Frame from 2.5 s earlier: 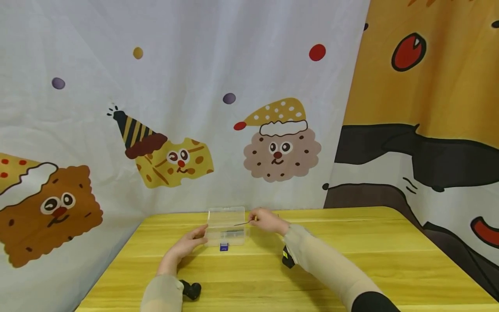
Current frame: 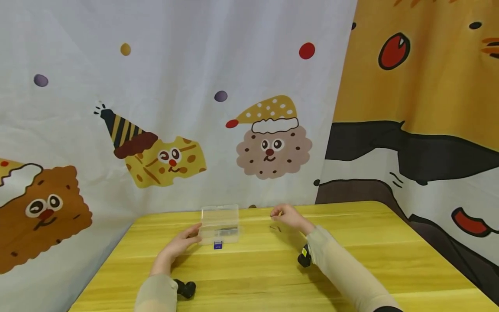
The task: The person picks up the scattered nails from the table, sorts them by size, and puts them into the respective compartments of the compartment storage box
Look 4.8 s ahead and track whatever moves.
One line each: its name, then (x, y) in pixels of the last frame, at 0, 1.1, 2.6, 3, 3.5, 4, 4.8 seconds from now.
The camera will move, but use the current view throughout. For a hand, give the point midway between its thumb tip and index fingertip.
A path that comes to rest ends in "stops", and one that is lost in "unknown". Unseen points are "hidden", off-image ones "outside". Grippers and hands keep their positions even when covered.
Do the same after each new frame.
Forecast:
thin metal nail: hidden hidden (278, 223) (276, 218) (273, 214) (268, 215) (253, 221)
right hand: (273, 218) (281, 230) (284, 225) (282, 218) (279, 215) (273, 214) (260, 222)

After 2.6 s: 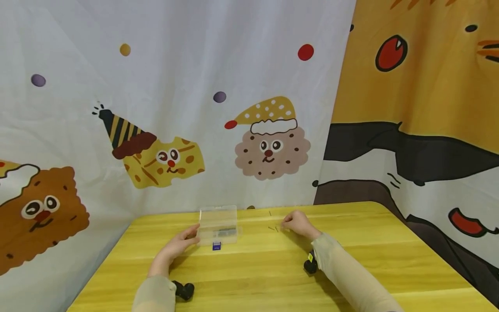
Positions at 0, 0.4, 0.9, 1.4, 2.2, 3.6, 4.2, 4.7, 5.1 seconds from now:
thin metal nail: (277, 224) (275, 219) (272, 215) (267, 216) (252, 222) (230, 231) (229, 232) hidden hidden
right hand: (283, 226) (281, 219) (277, 215) (272, 215) (258, 223) (235, 233) (234, 235) (239, 227) (257, 219)

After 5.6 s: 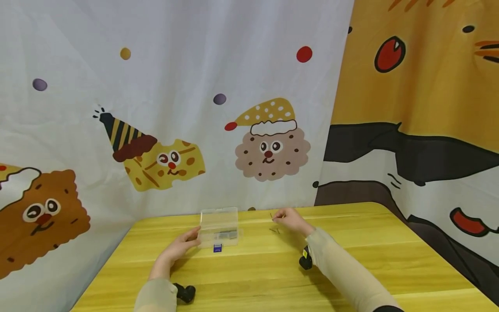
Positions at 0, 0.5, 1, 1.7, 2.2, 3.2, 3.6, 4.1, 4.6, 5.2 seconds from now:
small metal nail: (278, 231) (278, 231) (278, 231) (278, 230) (277, 230) (277, 231) (277, 231) (276, 224) (274, 217) (272, 212)
right hand: (275, 220) (278, 226) (278, 230) (277, 230) (278, 230) (278, 231) (279, 229) (278, 224) (277, 218) (274, 213)

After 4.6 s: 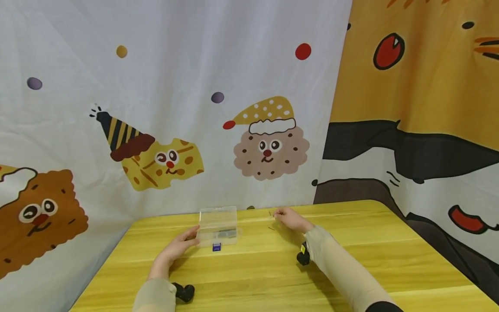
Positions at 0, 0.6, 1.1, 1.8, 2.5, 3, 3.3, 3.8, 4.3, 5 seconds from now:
small metal nail: (274, 216) (271, 211) (267, 212) (247, 220) (236, 227) (232, 233) (231, 233) hidden hidden hidden
right hand: (276, 217) (274, 211) (268, 213) (249, 219) (238, 229) (235, 233) (234, 234) (248, 220) (267, 220) (274, 231)

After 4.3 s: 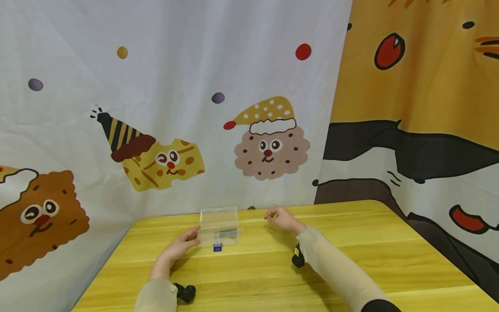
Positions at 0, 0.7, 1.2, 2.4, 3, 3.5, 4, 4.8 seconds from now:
small metal nail: (271, 228) (272, 228) (271, 230) (270, 224) (265, 219) (258, 218) (248, 221) (238, 224)
right hand: (267, 220) (275, 231) (275, 232) (274, 226) (271, 221) (264, 220) (251, 221) (241, 227)

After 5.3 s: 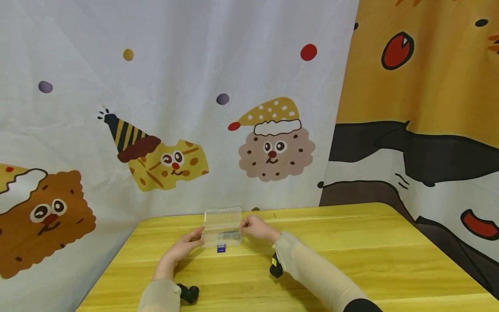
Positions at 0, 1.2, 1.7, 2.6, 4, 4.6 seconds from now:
right hand: (240, 232) (239, 233) (264, 216) (278, 215) (272, 221) (272, 221)

